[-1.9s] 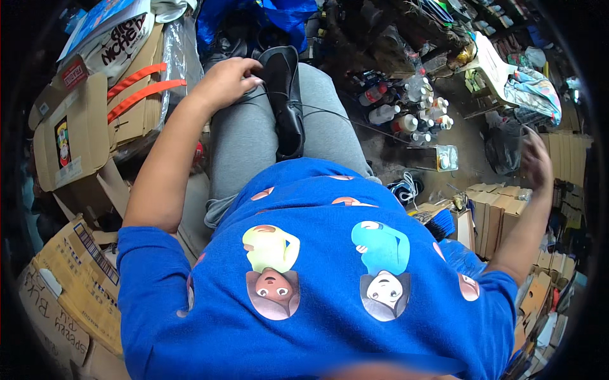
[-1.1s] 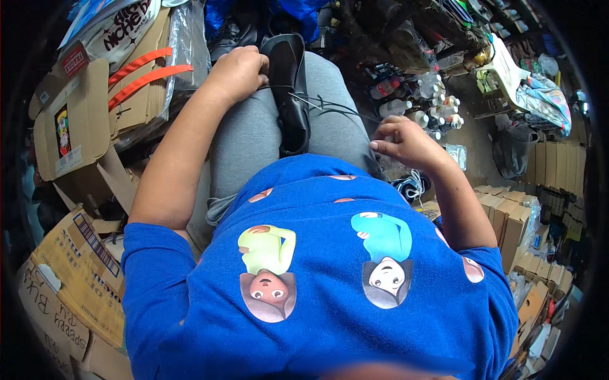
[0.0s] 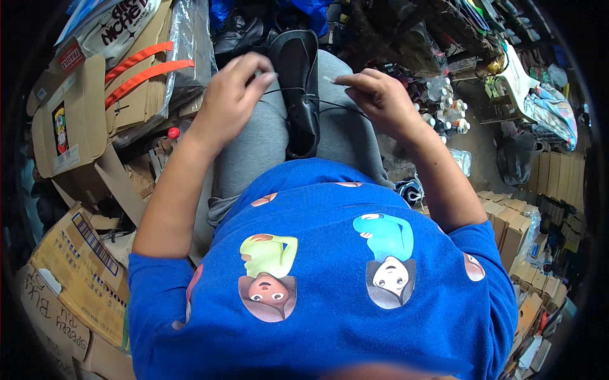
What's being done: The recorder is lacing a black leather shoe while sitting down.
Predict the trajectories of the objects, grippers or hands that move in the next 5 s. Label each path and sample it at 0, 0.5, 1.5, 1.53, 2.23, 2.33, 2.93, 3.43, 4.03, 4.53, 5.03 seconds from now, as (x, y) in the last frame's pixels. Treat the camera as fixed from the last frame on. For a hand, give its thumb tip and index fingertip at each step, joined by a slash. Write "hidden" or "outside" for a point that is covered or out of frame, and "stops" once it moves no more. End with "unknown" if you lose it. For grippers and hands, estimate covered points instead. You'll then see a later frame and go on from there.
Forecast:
thin black shoelace: (312, 97) (315, 96) (314, 83) (315, 83) (312, 91) (311, 91) (310, 91) (291, 89) (290, 90) (304, 92) (304, 94)
left hand: (272, 83)/(265, 75) (300, 80)/(302, 67) (298, 68)/(319, 69) (300, 69)/(319, 69) (299, 113)/(289, 97) (298, 108)/(291, 91) (294, 109)/(300, 104) (201, 104)/(206, 91) (250, 103)/(258, 95) (275, 97)/(287, 89) (270, 97)/(284, 90)
right hand: (350, 92)/(341, 83) (339, 98)/(325, 90) (332, 79)/(323, 79) (333, 79)/(323, 79) (332, 89)/(316, 84) (332, 88)/(316, 84) (325, 89)/(314, 83) (336, 105)/(315, 93) (335, 112)/(316, 98) (336, 91)/(318, 88) (339, 91)/(319, 88)

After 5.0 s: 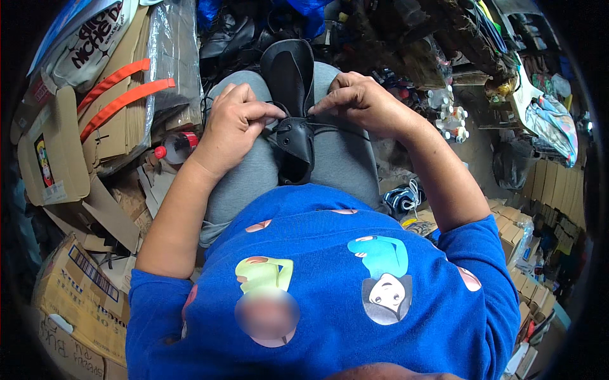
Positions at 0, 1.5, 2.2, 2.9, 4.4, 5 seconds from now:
thin black shoelace: (300, 118) (300, 118) (299, 117) (299, 116) (297, 116) (280, 125)
left hand: (262, 120)/(277, 113) (267, 131)/(280, 121) (253, 125)/(261, 118) (261, 124)/(278, 116) (262, 113)/(270, 102) (266, 79)/(263, 70)
right hand: (339, 113)/(316, 110) (340, 125)/(316, 117) (344, 125)/(320, 116) (343, 115)/(318, 113) (327, 122)/(318, 114) (296, 94)/(314, 85)

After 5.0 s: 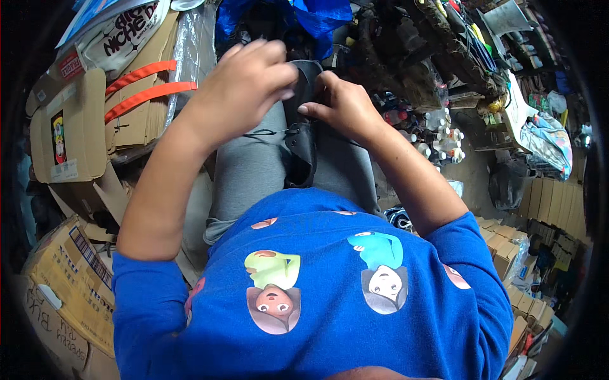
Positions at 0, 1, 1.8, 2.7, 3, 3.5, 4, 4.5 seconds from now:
thin black shoelace: (291, 131) (306, 128) (306, 128) (308, 128) (313, 126) (317, 132) (318, 129) (319, 124)
left hand: (282, 91)/(280, 83) (278, 135)/(286, 128) (278, 135)/(283, 125) (280, 134)/(292, 124) (289, 135)/(297, 123) (298, 133)/(302, 126) (285, 134)/(284, 128) (288, 125)/(292, 121)
right hand: (304, 108)/(321, 101) (331, 133)/(322, 121) (332, 136)/(321, 121) (330, 133)/(321, 122) (321, 132)/(316, 119) (319, 128)/(326, 124) (345, 136)/(349, 124) (345, 115)/(346, 110)

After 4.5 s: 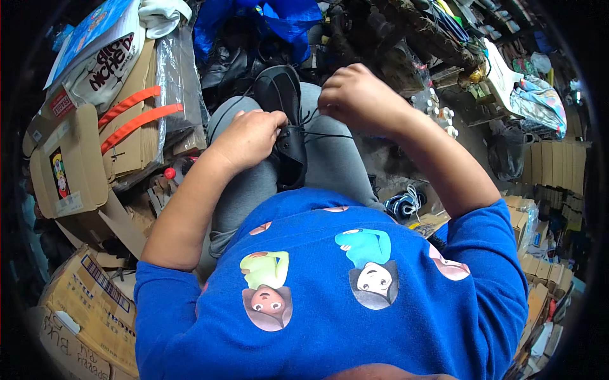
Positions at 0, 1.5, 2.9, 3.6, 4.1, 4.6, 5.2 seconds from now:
thin black shoelace: (304, 124) (287, 118) (310, 125) (306, 125) (304, 126) (270, 165) (297, 130)
right hand: (328, 111)/(328, 107) (468, 162)/(469, 154) (331, 117)/(327, 111) (319, 127)/(314, 120) (323, 131)/(314, 126) (312, 127)/(311, 129) (328, 125)/(331, 115)

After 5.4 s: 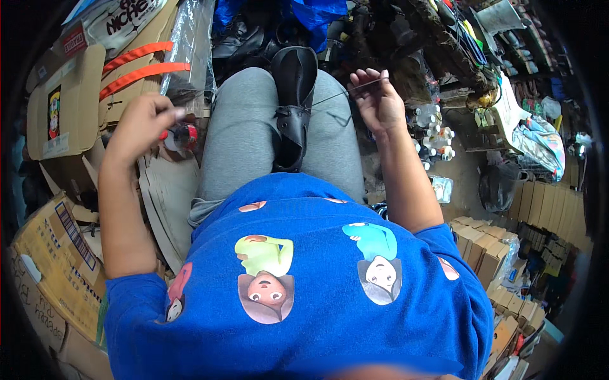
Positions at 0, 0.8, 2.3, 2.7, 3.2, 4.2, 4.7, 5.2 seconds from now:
thin black shoelace: (306, 106) (308, 110) (315, 121) (326, 128) (317, 121) (315, 117) stops
left hand: (179, 113)/(175, 113) (137, 111)/(141, 117) (315, 104)/(321, 84) (318, 106)/(324, 85) (299, 104)/(318, 88) (301, 102)/(320, 87) (302, 102)/(305, 92) (303, 99)/(304, 90)
right hand: (384, 71)/(366, 73) (389, 122)/(392, 103) (322, 119)/(333, 110) (343, 136)/(360, 137) (337, 122)/(329, 115) (336, 121)/(325, 112) (332, 116)/(322, 111) (331, 124)/(325, 120)

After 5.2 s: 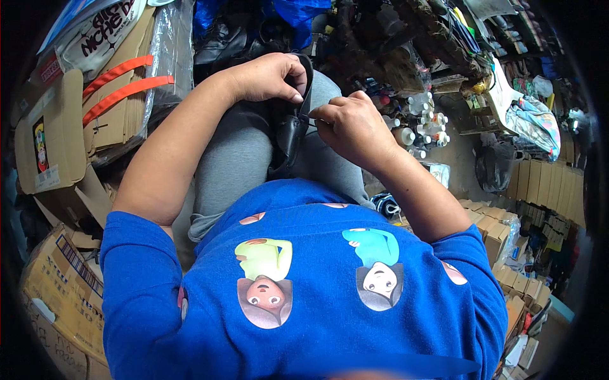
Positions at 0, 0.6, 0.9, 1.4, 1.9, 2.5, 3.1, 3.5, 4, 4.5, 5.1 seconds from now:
thin black shoelace: (306, 119) (306, 117) (303, 117) (303, 116) (281, 112) (282, 111) (294, 113) stops
left hand: (295, 102)/(295, 92) (285, 108)/(306, 90) (285, 108)/(305, 89) (289, 110)/(307, 88) (170, 79)/(170, 72) (260, 126)/(263, 117) (267, 114)/(275, 108) (270, 116)/(277, 113) (275, 121)/(281, 117) (272, 121)/(279, 114) (263, 117)/(275, 113)
right hand: (326, 126)/(320, 122) (326, 117)/(311, 111) (318, 119)/(308, 111) (314, 118)/(307, 111) (322, 129)/(307, 120) (320, 139)/(306, 123) (325, 113)/(309, 110) (325, 115)/(308, 111) (326, 119)/(306, 112) (318, 121)/(304, 111) (319, 118)/(306, 111)

